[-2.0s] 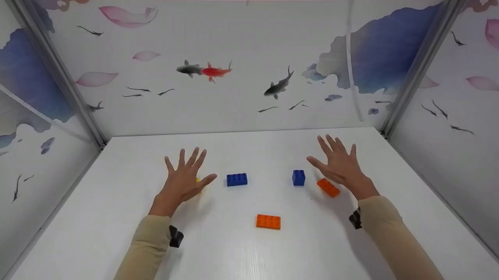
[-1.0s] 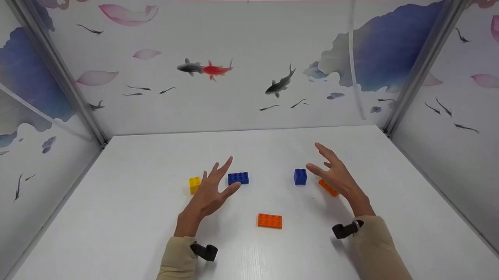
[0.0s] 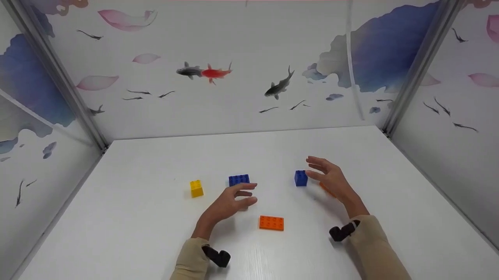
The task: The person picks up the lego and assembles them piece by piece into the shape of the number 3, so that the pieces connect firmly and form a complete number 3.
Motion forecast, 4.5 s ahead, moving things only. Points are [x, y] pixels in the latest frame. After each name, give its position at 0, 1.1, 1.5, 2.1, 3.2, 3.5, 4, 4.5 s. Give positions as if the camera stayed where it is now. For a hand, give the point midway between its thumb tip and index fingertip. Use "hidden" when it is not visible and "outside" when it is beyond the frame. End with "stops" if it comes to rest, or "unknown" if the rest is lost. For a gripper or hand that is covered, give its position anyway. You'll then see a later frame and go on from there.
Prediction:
blue square lego brick: [301, 178] [301, 178] [299, 178] [297, 169] [288, 185] [284, 194] [280, 205] [280, 213]
left hand: [260, 192] [270, 215] [271, 217] stops
right hand: [309, 166] [305, 176] [303, 175] [301, 168] [292, 185] [289, 193] [285, 204] [284, 211]

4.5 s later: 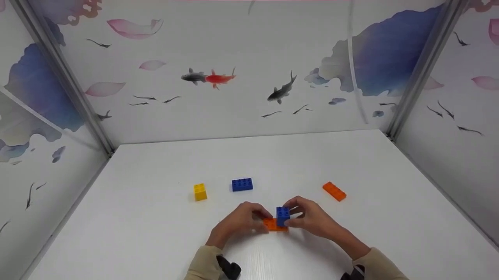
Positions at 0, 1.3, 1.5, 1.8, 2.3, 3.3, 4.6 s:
left hand: [274, 224] [274, 224] [274, 224] [274, 224] [274, 224] [273, 218] [235, 178]

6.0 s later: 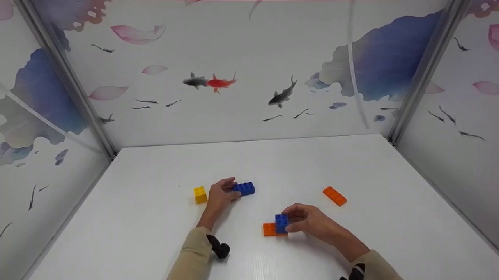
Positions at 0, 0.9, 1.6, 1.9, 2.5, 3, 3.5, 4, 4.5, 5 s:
blue long lego brick: [243, 189] [255, 193] [271, 210] [272, 213] [275, 217] stops
left hand: [242, 186] [254, 193] [269, 208] [270, 211] [275, 216] stops

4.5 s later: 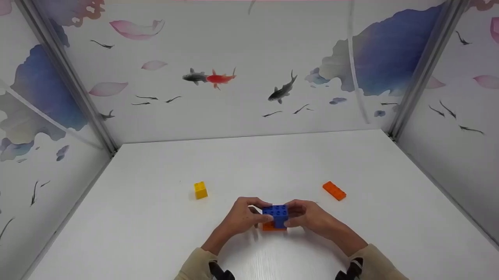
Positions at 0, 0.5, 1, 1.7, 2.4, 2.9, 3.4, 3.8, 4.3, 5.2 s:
yellow square lego brick: [200, 190] [200, 190] [200, 190] [200, 190] [200, 190] [200, 190] [200, 190] [200, 190] [201, 189] [216, 188]
left hand: [277, 211] [276, 212] [276, 212] [276, 212] [257, 200] [228, 184] [209, 181] [205, 182] [206, 185] [220, 183]

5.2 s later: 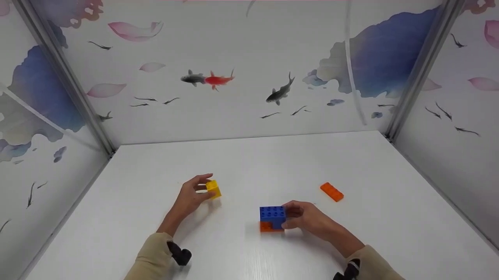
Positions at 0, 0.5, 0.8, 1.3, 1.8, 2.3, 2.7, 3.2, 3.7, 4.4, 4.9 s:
yellow square lego brick: [214, 189] [229, 194] [242, 197] [257, 200] [264, 199] [271, 200] [275, 201] [277, 205] stops
left hand: [219, 184] [235, 189] [249, 192] [262, 193] [270, 196] [277, 197] [279, 198] [281, 200] [284, 203] stops

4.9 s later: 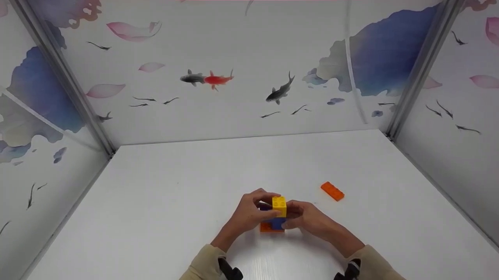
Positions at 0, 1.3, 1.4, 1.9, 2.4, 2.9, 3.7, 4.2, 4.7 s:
left hand: [285, 204] [277, 209] [276, 210] [272, 211] stops
right hand: [281, 216] [282, 215] [282, 215] [283, 215] [288, 208] [302, 192] [341, 174] [341, 183] [339, 191]

